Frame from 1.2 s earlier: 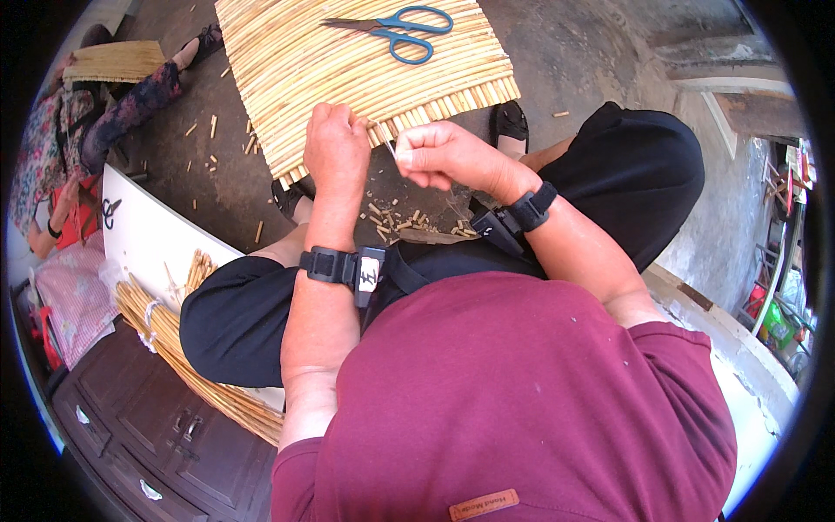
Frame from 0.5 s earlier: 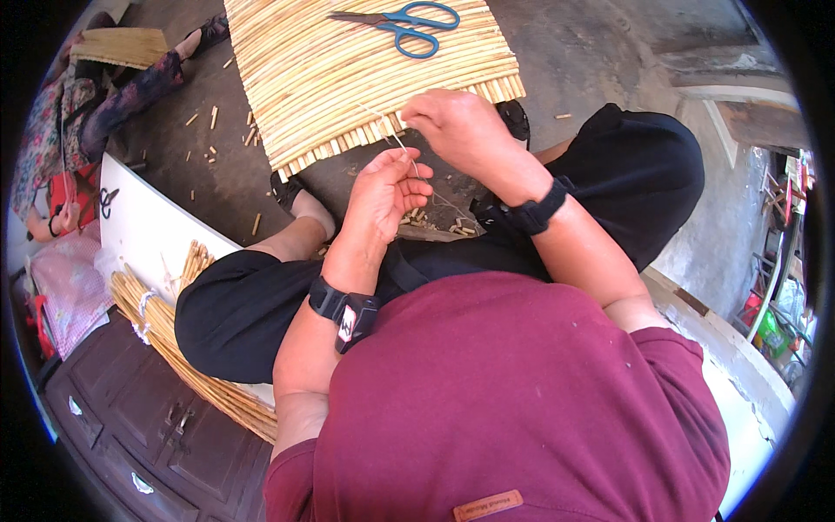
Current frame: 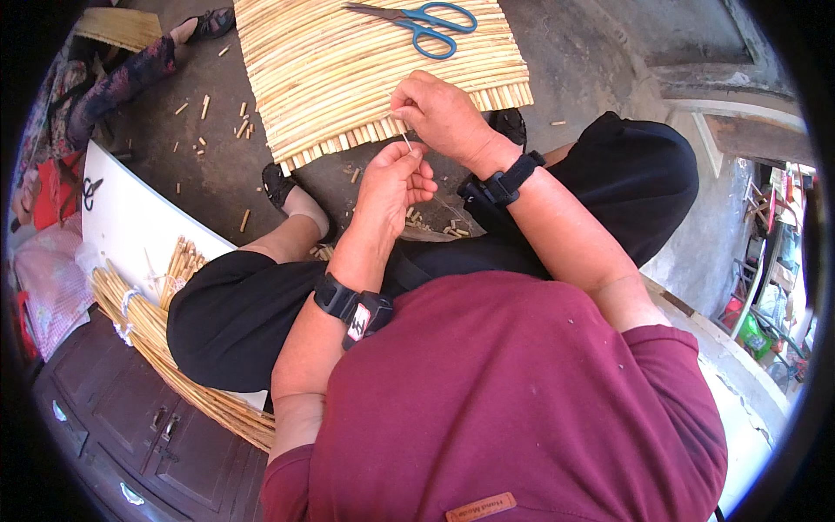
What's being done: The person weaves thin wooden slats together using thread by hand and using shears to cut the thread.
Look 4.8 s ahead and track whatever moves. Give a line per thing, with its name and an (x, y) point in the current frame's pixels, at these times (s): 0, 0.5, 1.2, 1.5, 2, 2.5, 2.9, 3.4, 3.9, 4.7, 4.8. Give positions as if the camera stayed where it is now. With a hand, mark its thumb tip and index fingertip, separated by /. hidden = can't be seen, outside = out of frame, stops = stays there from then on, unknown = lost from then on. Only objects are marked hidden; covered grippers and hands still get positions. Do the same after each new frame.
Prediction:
blue-handled shears: (412, 21) (412, 21) (412, 21) (412, 21) (412, 21) (412, 21) (406, 24) (450, 65) (438, 180) stops
thin pale thread: (407, 141) (402, 127) (399, 130) (393, 139) (377, 120) (411, 106) (399, 167) (388, 180) (382, 173) stops
left hand: (417, 147)/(424, 151) (407, 142)/(421, 147) (400, 143)/(410, 147) (389, 162)/(397, 168) (310, 146)/(303, 133) (390, 123)/(373, 109) (396, 120)/(389, 103) (369, 127)/(362, 126) (362, 121)/(357, 122) stops
right hand: (402, 110)/(402, 106) (405, 93)/(408, 91) (398, 94)/(404, 93) (398, 89)/(402, 87) (440, 54)/(430, 62) (445, 62)/(441, 61) (423, 36)/(413, 15) (454, 84)/(460, 81) (438, 177)/(425, 196) stops

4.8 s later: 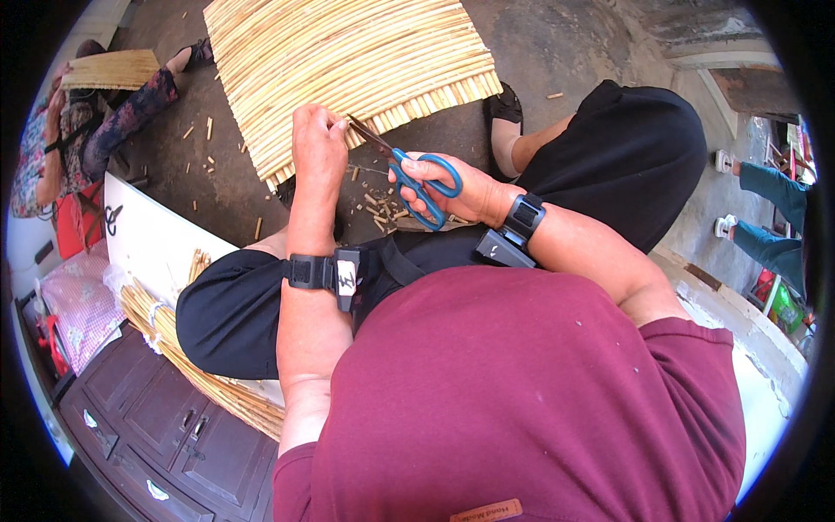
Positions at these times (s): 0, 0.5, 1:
right hand: (403, 160)/(397, 181) (404, 147)/(385, 171) (400, 143)/(379, 168)

